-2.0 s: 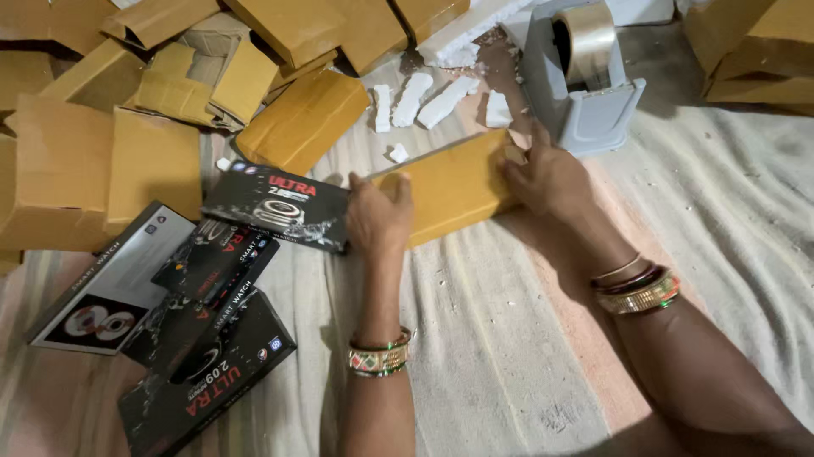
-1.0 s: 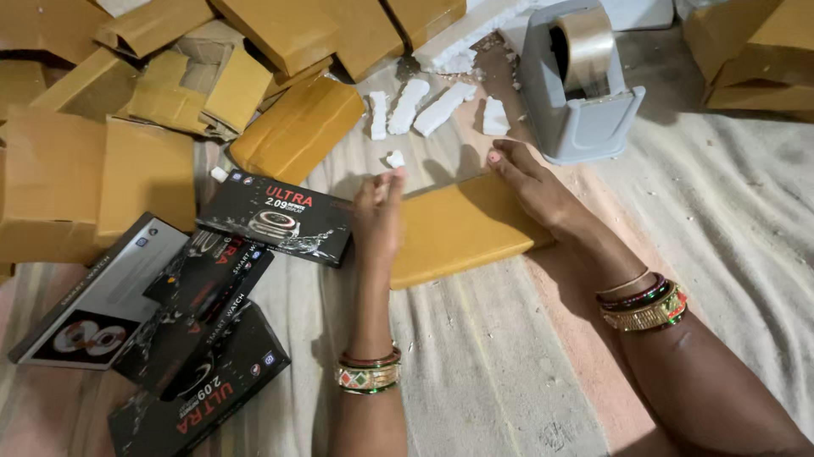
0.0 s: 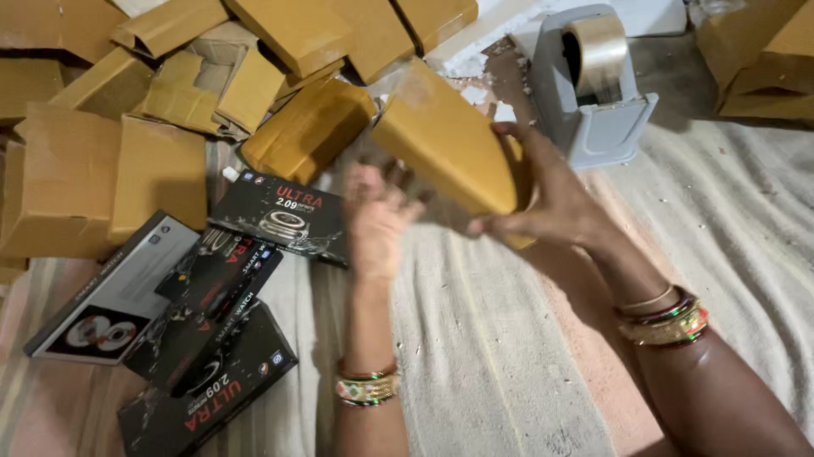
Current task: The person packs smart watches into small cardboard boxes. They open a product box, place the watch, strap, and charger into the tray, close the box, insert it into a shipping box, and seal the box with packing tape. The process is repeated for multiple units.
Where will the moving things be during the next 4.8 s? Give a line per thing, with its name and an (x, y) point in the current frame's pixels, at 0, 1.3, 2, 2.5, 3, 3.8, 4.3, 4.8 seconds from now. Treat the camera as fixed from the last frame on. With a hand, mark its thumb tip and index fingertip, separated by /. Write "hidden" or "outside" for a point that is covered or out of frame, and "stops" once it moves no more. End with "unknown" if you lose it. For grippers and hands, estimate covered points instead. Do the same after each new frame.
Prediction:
sealed brown cardboard box: (452, 150) (412, 219) (559, 160) (731, 91) (718, 90) stops
black smart watch box lid: (280, 216) (280, 216) (280, 216) (281, 221) (305, 205) (473, 184) (466, 183) (488, 156)
white watch box tray: hidden hidden hidden hidden hidden hidden (455, 192) (433, 213)
left hand: (377, 180)/(369, 156) (375, 208)/(389, 150) (389, 187)/(370, 170) (291, 210)/(229, 205) (313, 205)/(240, 187) (458, 192)/(440, 169) (456, 198)/(453, 163) (396, 175)/(418, 167)
right hand: (476, 239)/(488, 130) (466, 213)/(458, 201) (400, 194)/(390, 165) (309, 208)/(232, 208) (364, 242)/(370, 199) (498, 218)/(487, 169) (495, 219)/(482, 162) (511, 197)/(499, 145)

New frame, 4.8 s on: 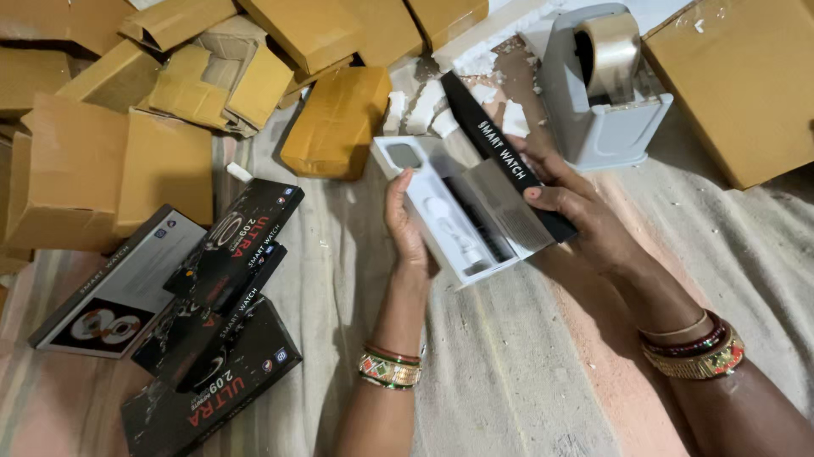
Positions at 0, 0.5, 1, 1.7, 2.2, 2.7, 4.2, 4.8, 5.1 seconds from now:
black smart watch box lid: (506, 155) (540, 146) (559, 142) stops
white watch box tray: (443, 211) (445, 216) (342, 205) (384, 218) (419, 216) (430, 218) (490, 234) (383, 210) (365, 209)
smart watch face: (403, 155) (477, 203) (483, 197) (519, 140) (575, 165) (575, 164) (478, 155) (336, 154) (312, 162)
white charging cable: (453, 234) (453, 243) (454, 253) (454, 253) (454, 253) (454, 253) (454, 253) (454, 253) (451, 266)
black ribbed watch strap: (476, 216) (467, 221) (453, 228) stops
white paper leaflet: (509, 209) (528, 219) stops
left hand: (405, 172)/(427, 163) (456, 192)/(399, 157) (290, 187)/(355, 142) (327, 192)/(390, 149) (365, 177)/(434, 147) (377, 174)/(443, 148) (445, 188)/(460, 190) (336, 184)/(382, 152) (297, 190)/(359, 139)
right hand: (527, 197)/(514, 142) (533, 201)/(543, 138) (499, 211)/(491, 179) (595, 80)/(512, 98) (640, 84)/(537, 101) (620, 83)/(538, 107) (500, 149)/(498, 137) (496, 166)/(491, 160) (451, 255)/(447, 254)

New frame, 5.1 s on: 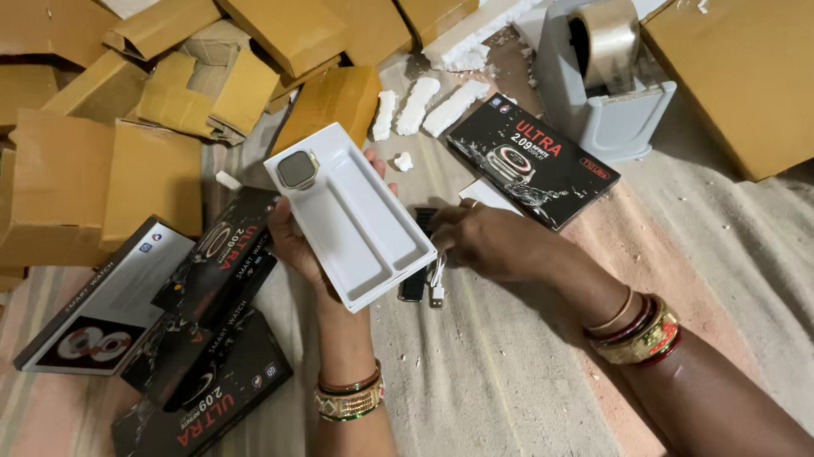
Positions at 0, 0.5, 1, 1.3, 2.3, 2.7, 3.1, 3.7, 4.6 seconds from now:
white watch box tray: (350, 216) (399, 212) (394, 212) (327, 217) (407, 212) (413, 213) (407, 211) (381, 208) (383, 208)
smart watch face: (296, 169) (340, 164) (335, 164) (265, 190) (352, 156) (372, 154) (355, 156) (320, 163) (323, 168)
white charging cable: (438, 273) (486, 149) (437, 225) (366, 212) (448, 232) (476, 263) (455, 233) (427, 220) (428, 215)
black ribbed watch strap: (415, 269) (414, 266) (413, 262) (412, 260) (421, 234) (426, 222) (408, 239) (382, 237) (396, 251)
black watch strap with buckle: hidden hidden hidden hidden (479, 202) (479, 199) (479, 196) (478, 193) (374, 218)
white paper leaflet: (487, 197) (487, 197) (487, 197) (487, 197) (487, 197) (487, 197) (487, 197) (487, 197) (501, 219)
left hand: (279, 199)/(341, 145) (334, 193)/(382, 144) (328, 200)/(371, 144) (257, 218)/(304, 152) (342, 194)/(393, 141) (360, 191)/(408, 155) (340, 190)/(392, 153) (313, 198)/(365, 140) (318, 200)/(363, 142)
right hand: (441, 259)/(437, 258) (497, 180)/(505, 178) (463, 186)/(462, 180) (429, 265)/(402, 245) (515, 135)/(520, 139) (433, 223)/(439, 197) (457, 188)/(456, 180) (498, 202)/(503, 187) (487, 221)/(498, 198)

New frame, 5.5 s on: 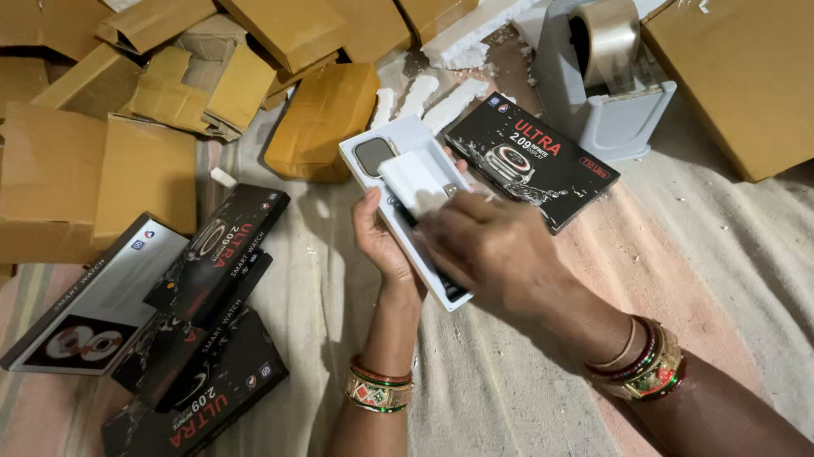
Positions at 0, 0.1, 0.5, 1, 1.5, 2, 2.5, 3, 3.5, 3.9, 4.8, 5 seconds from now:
black smart watch box lid: (532, 160) (532, 160) (521, 151) (472, 166) (414, 208) (468, 204) (488, 171) (509, 126) (568, 89) (580, 66) (657, 42) (649, 42)
smart watch face: (374, 155) (368, 156) (341, 164) (351, 162) hidden hidden hidden hidden hidden hidden hidden hidden
white charging cable: (452, 192) (448, 191) (465, 239) (475, 247) hidden hidden hidden hidden hidden hidden hidden hidden
black ribbed watch strap: (439, 273) (433, 273) (414, 253) (425, 253) hidden hidden hidden hidden hidden hidden hidden hidden
black watch strap with buckle: (404, 216) (405, 226) (388, 220) (400, 218) hidden hidden hidden hidden hidden hidden hidden hidden
white paper leaflet: (415, 185) (410, 191) (413, 198) (428, 201) hidden hidden hidden hidden hidden hidden hidden hidden
brown cardboard box with end flap: (282, 28) (282, 28) (282, 28) (282, 28) (282, 28) (282, 28) (277, 7) (316, 43) (418, 230) (436, 229) (508, 232) (512, 228)
left hand: (366, 192)/(413, 147) (359, 192)/(416, 144) (332, 191)/(380, 138) (341, 189)/(375, 153) (354, 182)/(385, 154) (408, 170)/(430, 167) (301, 54)/(302, 77) (302, 99)/(308, 91) (405, 222)/(378, 226) (461, 179)/(423, 145) (544, 193)/(521, 152) (543, 186)/(513, 142)
right hand: (428, 228)/(435, 220) (418, 243)/(428, 226) (503, 213)/(521, 114) (472, 212)/(495, 137) (423, 267)/(444, 166) (460, 181)/(475, 158) (496, 153)/(492, 153) (532, 113)/(526, 108) (603, 83)/(586, 81) (614, 75)/(598, 60) (628, 76)/(694, 37) (610, 79)/(672, 47)

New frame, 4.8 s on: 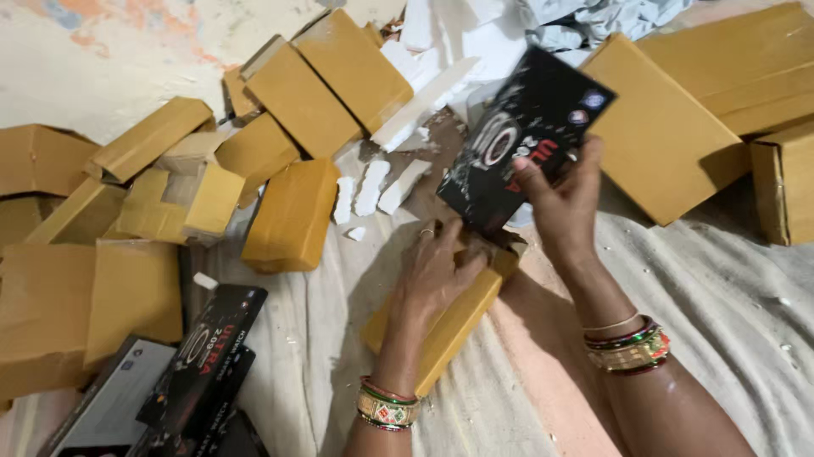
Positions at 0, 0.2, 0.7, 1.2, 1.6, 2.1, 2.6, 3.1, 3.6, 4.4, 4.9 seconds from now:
black smart watch box lid: (525, 140) (515, 144) (520, 123) (516, 129) (470, 166) (434, 218) (432, 230) (420, 229) hidden hidden hidden
brown cardboard box with end flap: (440, 311) (441, 309) (449, 297) (440, 281) (438, 282) (426, 288) (425, 291) (417, 291) (419, 290) (418, 289) (403, 296)
left hand: (482, 258)/(457, 222) (478, 253)/(447, 217) (479, 239)/(427, 199) (455, 225)/(412, 193) (448, 225)/(407, 191) (420, 218)/(396, 199) (415, 212)/(407, 214) (386, 205)/(387, 212) (387, 218)/(380, 189) (382, 211)/(385, 208) (391, 214)/(378, 208)
right hand: (519, 159)/(560, 125) (505, 164)/(544, 136) (514, 153)/(555, 123) (511, 156)/(555, 105) (468, 193)/(525, 110) (453, 212)/(440, 196) (470, 195)/(457, 182) (455, 231)/(441, 184) (448, 215)/(434, 206) (429, 244)/(432, 232) (529, 168)/(551, 151)

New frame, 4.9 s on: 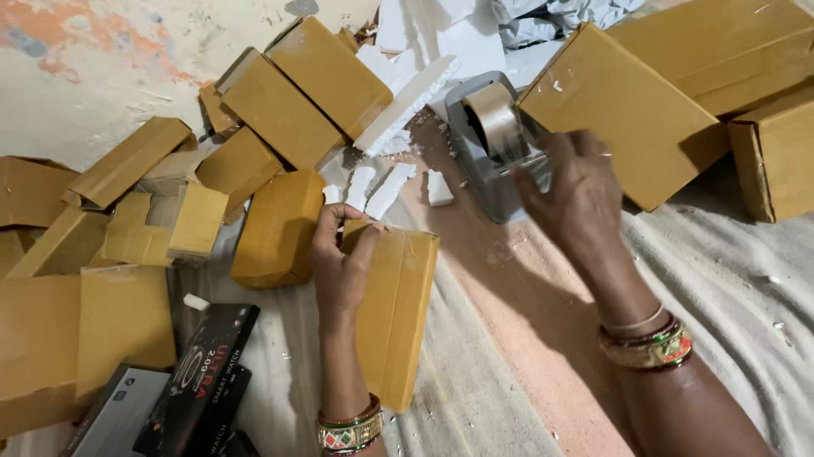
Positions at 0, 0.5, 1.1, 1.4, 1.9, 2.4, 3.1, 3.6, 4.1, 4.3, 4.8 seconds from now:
brown cardboard box with end flap: (384, 315) (389, 318) (397, 315) (396, 316) (393, 317) (389, 315) (421, 316) (420, 316) (410, 316) (414, 316) (408, 314)
left hand: (375, 225)/(361, 219) (381, 228)/(362, 222) (386, 228)/(367, 220) (386, 226)/(367, 218) (385, 227)/(365, 219) (382, 228)/(363, 221) (443, 256)/(429, 211) (455, 251)/(426, 221) (426, 244)/(406, 212) (430, 247)/(397, 200) (412, 250)/(384, 209)
right hand: (512, 169)/(534, 149) (520, 138)/(533, 144) (541, 146)/(544, 169) (542, 159)/(540, 177) (555, 168)/(548, 179) (538, 182)/(547, 186) (470, 238)/(472, 228) (467, 237)/(492, 175) (446, 244)/(432, 218) (440, 247)/(423, 218) (452, 249)/(444, 236)

